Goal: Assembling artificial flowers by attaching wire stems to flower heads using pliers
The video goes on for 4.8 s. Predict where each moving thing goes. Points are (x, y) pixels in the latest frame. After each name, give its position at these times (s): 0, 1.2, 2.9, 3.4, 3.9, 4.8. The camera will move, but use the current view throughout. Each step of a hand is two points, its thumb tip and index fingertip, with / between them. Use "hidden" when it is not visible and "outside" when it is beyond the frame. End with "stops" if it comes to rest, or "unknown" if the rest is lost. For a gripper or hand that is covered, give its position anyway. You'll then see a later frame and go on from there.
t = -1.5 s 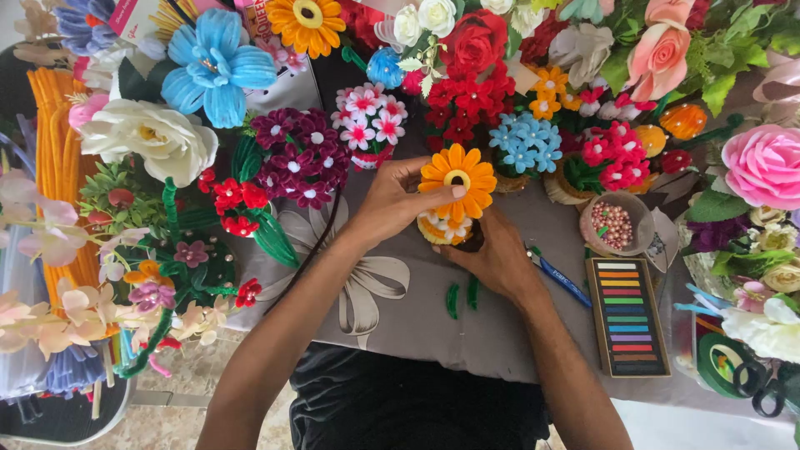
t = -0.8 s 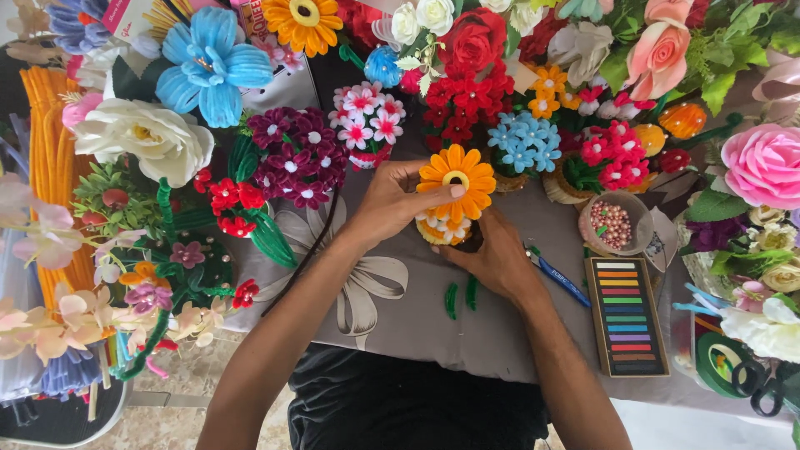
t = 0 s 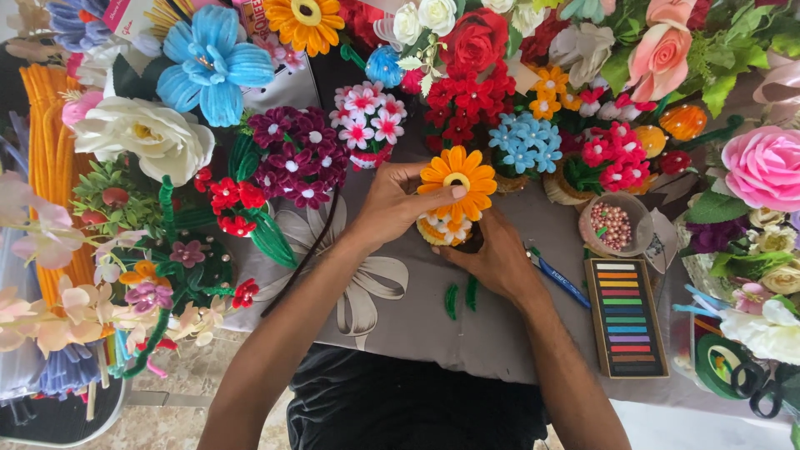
orange pipe-cleaner flower in a small yellow pot: (454, 194) (453, 192) (455, 194) (455, 193) (469, 184) (459, 168)
left hand: (461, 195)/(462, 175) (458, 166)/(460, 149) unknown
right hand: (439, 246)/(463, 199) (438, 246)/(461, 196) (434, 247)/(462, 186) (437, 249)/(457, 199) (444, 242)/(465, 190) (475, 211)/(477, 180)

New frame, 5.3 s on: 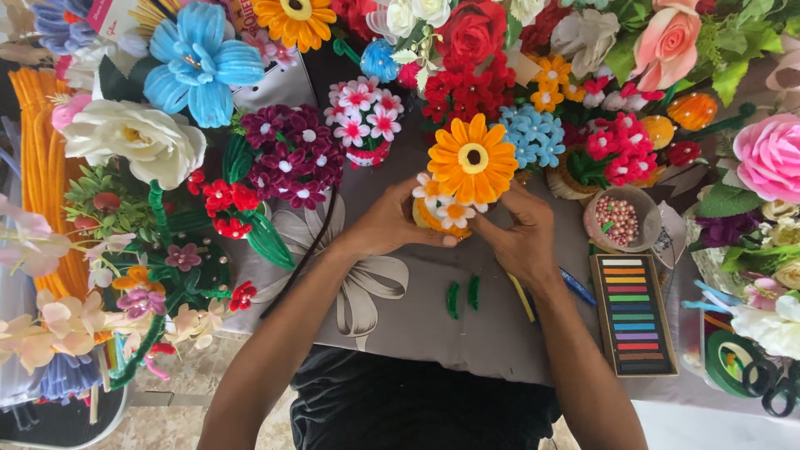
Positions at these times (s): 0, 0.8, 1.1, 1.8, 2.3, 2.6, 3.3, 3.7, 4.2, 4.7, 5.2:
right hand: (465, 207)/(471, 178) (466, 207)/(470, 189) (465, 211)/(470, 193) (467, 214)/(474, 187) (468, 215)/(477, 183) (469, 214)/(474, 188) (464, 219)/(468, 209) (466, 219)/(469, 206) (466, 213)/(475, 182) stops

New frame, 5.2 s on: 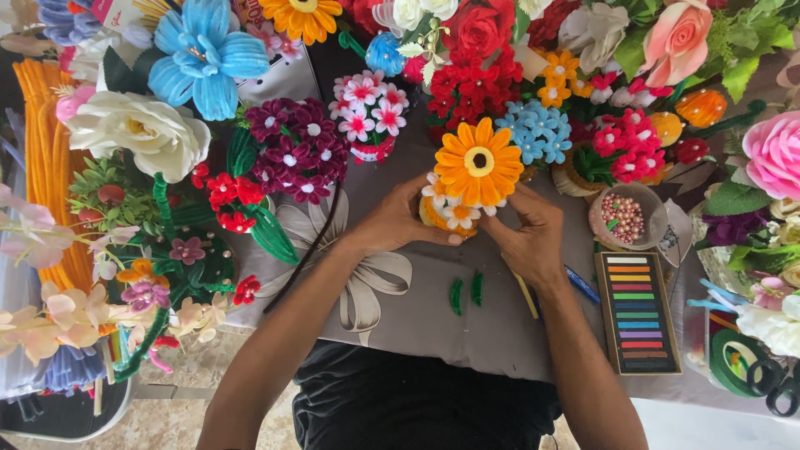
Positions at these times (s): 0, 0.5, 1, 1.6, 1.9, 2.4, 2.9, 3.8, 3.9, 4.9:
left hand: (455, 245)/(460, 178) (454, 244)/(460, 180) (449, 240)/(452, 178) (451, 249)/(452, 165) (448, 251)/(450, 169) (456, 249)/(459, 183) (462, 237)/(456, 180) (457, 246)/(447, 169) (458, 248)/(447, 163) (447, 156)/(438, 107)
right hand: (475, 207)/(480, 183) (474, 208)/(477, 186) (467, 220)/(479, 176) (459, 237)/(470, 188) (456, 235)/(468, 188) (460, 235)/(471, 201) (455, 225)/(470, 187) (457, 217)/(471, 182) (458, 218)/(472, 183) (490, 185)/(509, 138)

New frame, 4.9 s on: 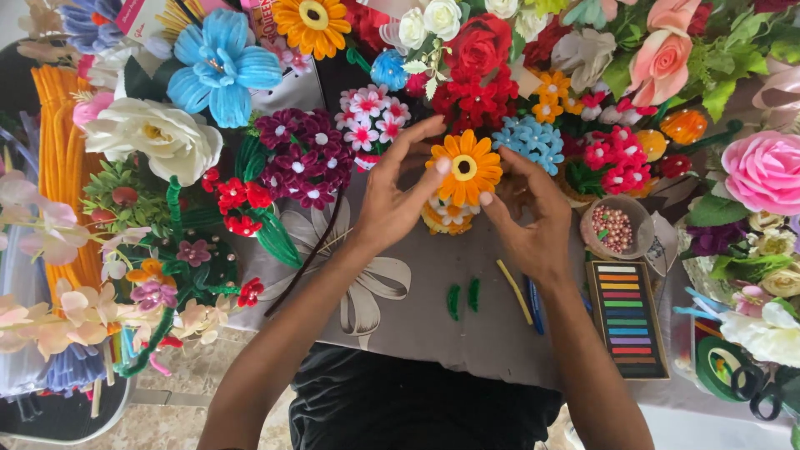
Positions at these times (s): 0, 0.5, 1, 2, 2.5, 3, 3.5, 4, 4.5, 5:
left hand: (448, 164)/(440, 118) (449, 129)/(472, 120) (465, 135)/(485, 135) (475, 147)/(480, 119) (404, 183)/(408, 170) (432, 194)/(424, 175) (436, 197)/(429, 180) (434, 192)/(429, 180) (433, 192)/(428, 178) (434, 191)/(425, 174)
right hand: (487, 192)/(506, 148) (482, 179)/(497, 138) (483, 175)/(497, 136) (488, 175)/(499, 137) (498, 206)/(500, 192) (481, 195)/(480, 184) (484, 194)/(481, 187) (490, 196)/(485, 196) (492, 201)/(486, 198) (487, 195)/(482, 191)

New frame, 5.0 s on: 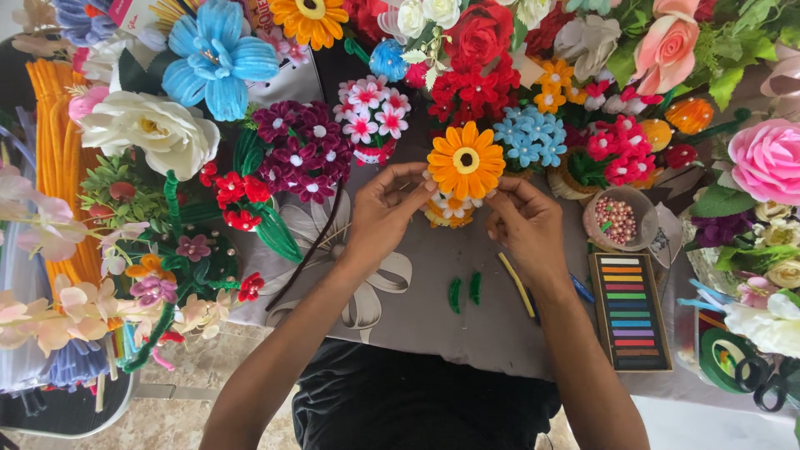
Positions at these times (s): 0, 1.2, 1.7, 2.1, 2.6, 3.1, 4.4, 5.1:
orange pipe-cleaner flower in a small yellow pot: (461, 174) (449, 184) stops
bundle of green pipe cleaners: hidden outside outside outside outside outside (281, 368) (285, 355)
left hand: (434, 185)/(425, 167) (296, 344)/(297, 346) outside outside outside outside (346, 367)/(344, 344) (349, 353)/(340, 342)
right hand: (488, 188)/(484, 185) (458, 311)/(451, 299) (442, 326)/(441, 314) (390, 342)/(389, 325) (383, 349)/(381, 336) (379, 354)/(381, 341) (359, 369)/(355, 366) (360, 367)/(356, 371)

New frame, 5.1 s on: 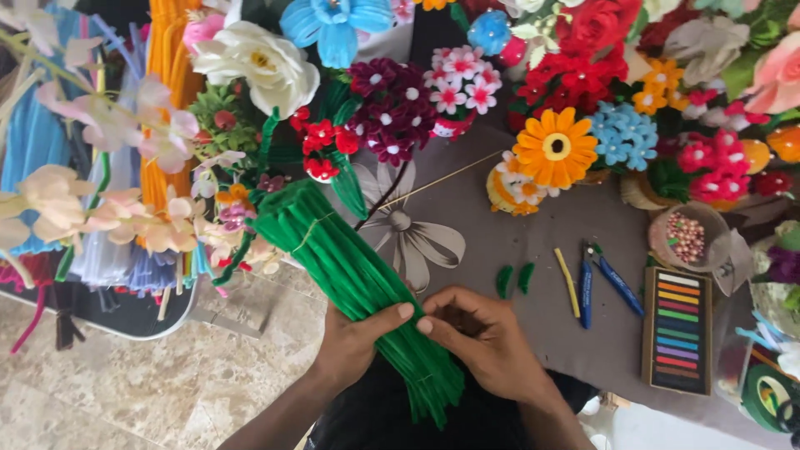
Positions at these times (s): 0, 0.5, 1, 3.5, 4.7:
bundle of green pipe cleaners: (360, 294) (336, 314) (270, 337) (130, 52) hidden
single long green pipe cleaner: hidden (383, 296) (443, 370) (515, 247) (515, 247)
small green pipe-cleaner leaf: (504, 280) (504, 280) (504, 280) (504, 280) (545, 240)
left hand: (409, 307)/(400, 295) (388, 342)/(383, 321) (352, 377)/(347, 347) (374, 357)/(357, 356) (529, 239)/(538, 242)
right hand: (427, 319)/(421, 322) (448, 351)/(440, 357) (502, 383)/(503, 396) (505, 273)/(521, 272) (545, 246)/(551, 230)

